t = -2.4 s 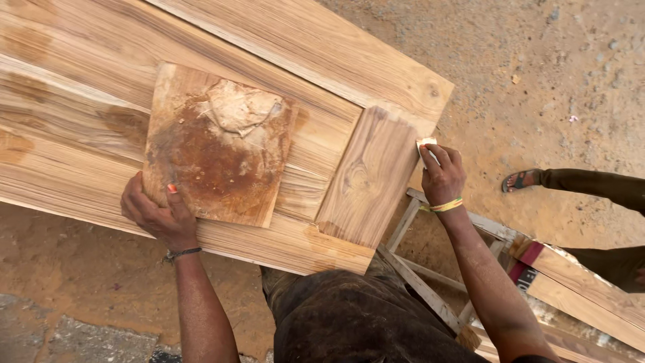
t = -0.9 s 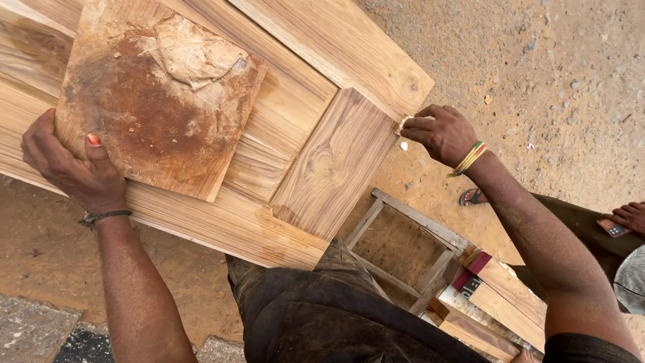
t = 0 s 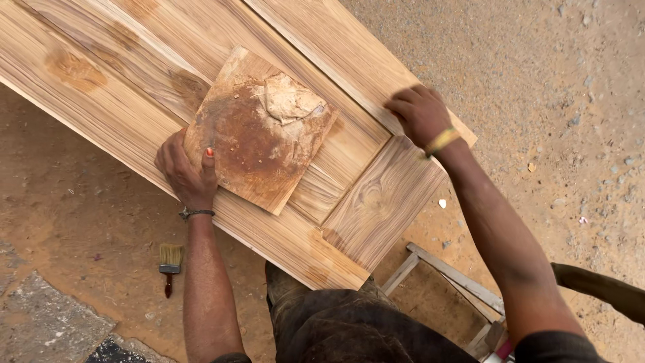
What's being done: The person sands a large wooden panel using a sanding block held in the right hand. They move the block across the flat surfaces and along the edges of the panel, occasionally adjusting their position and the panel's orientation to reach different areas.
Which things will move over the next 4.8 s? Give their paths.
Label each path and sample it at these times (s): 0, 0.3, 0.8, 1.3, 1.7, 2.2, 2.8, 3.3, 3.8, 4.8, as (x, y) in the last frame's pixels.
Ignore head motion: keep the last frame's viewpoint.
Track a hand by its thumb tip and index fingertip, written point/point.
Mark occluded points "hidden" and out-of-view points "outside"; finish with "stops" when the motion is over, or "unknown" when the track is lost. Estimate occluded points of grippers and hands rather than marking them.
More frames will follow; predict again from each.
square wooden board with putty: (260, 130) (257, 129) (264, 124) (272, 127) (272, 131) (276, 127) (270, 126) (259, 128) (259, 126) (268, 121)
small flat putty scraper: hidden hidden (458, 161) (457, 131) (465, 126) (466, 154) (460, 161) (472, 134) (487, 140) (458, 150)
left hand: (210, 149)/(185, 130) (209, 150)/(183, 131) (217, 138)/(193, 124) (223, 146)/(198, 132) (227, 149)/(199, 134) (228, 146)/(202, 130) (222, 144)/(195, 129) (211, 146)/(183, 135) (210, 145)/(184, 134) (219, 140)/(190, 127)
right hand: (394, 111)/(386, 104) (387, 117)/(383, 116) (470, 166)/(463, 160) (452, 140)/(451, 130) (469, 131)/(461, 126) (473, 154)/(466, 152) (469, 161)/(461, 157) (477, 138)/(475, 127) (493, 141)/(487, 137) (466, 157)/(462, 144)

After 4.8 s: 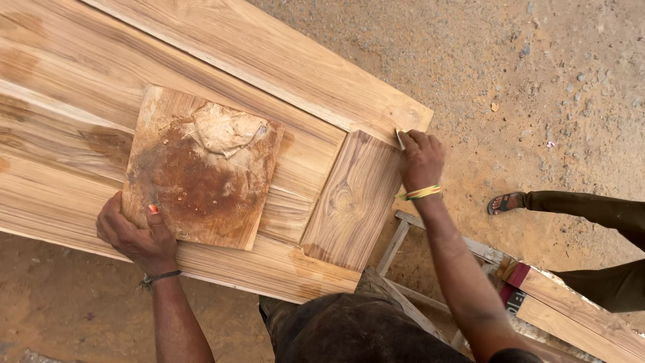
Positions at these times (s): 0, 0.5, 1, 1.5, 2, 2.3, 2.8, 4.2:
square wooden board with putty: (202, 167) (205, 177) (234, 179) (242, 184) (244, 191) (247, 192) (250, 191) (220, 174)
small flat putty scraper: (400, 138) (397, 153) (453, 119) (480, 120) (413, 120) (479, 118) (433, 152) (267, 202)
left hand: (153, 206)/(123, 198) (156, 209)/(127, 204) (188, 218)/(155, 210) (202, 218)/(167, 209) (205, 228)/(170, 221) (210, 229)/(174, 222) (211, 227)/(175, 221) (175, 202)/(125, 192)
right hand: (409, 143)/(402, 132) (410, 160)/(403, 148) (455, 126)/(454, 118) (486, 119)/(483, 116) (423, 121)/(422, 115) (484, 117)/(479, 113) (447, 156)/(442, 147) (272, 203)/(266, 197)

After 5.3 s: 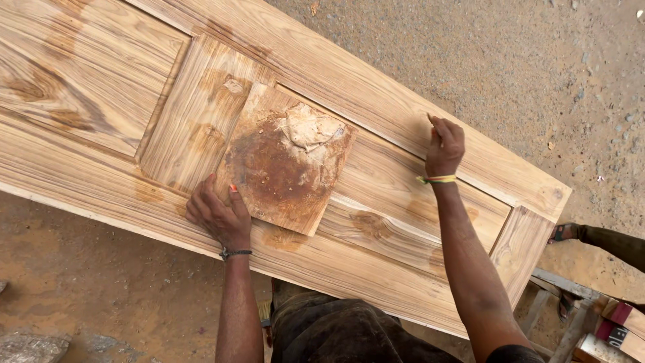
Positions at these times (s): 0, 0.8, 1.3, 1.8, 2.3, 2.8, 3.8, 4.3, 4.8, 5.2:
small flat putty scraper: (431, 120) (340, 157) (310, 163) (373, 181) (435, 110) (420, 117) (430, 118) (413, 126) (421, 123) (412, 118)
right hand: (434, 127)/(434, 117) (346, 160)/(337, 152) (320, 168)/(306, 157) (379, 184)/(372, 178) (439, 119)/(439, 108) (428, 120)/(420, 116) (441, 121)/(431, 117) (421, 130)/(410, 131) (430, 120)/(419, 123) (424, 121)/(412, 120)

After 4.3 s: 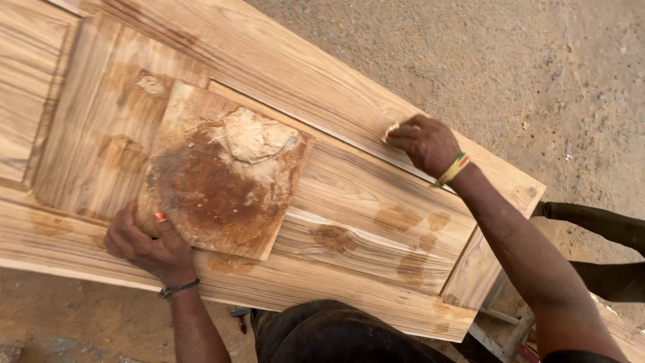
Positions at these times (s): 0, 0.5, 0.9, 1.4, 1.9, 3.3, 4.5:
square wooden board with putty: (224, 170) (230, 169) (236, 172) (236, 175) (243, 176) (273, 248) (231, 249)
small flat putty scraper: (390, 132) (400, 129) (390, 123) (447, 150) (415, 122) (326, 248) (310, 261)
left hand: (158, 212)/(135, 204) (165, 210)/(142, 200) (171, 215)/(147, 205) (175, 213)/(148, 203) (176, 211)/(147, 198) (246, 280)/(213, 271) (208, 305)/(205, 281)
right hand: (400, 137)/(386, 139) (410, 127)/(398, 130) (404, 126)/(390, 125) (460, 150)/(444, 148) (428, 122)/(418, 127) (327, 247)/(329, 236) (316, 261)/(314, 255)

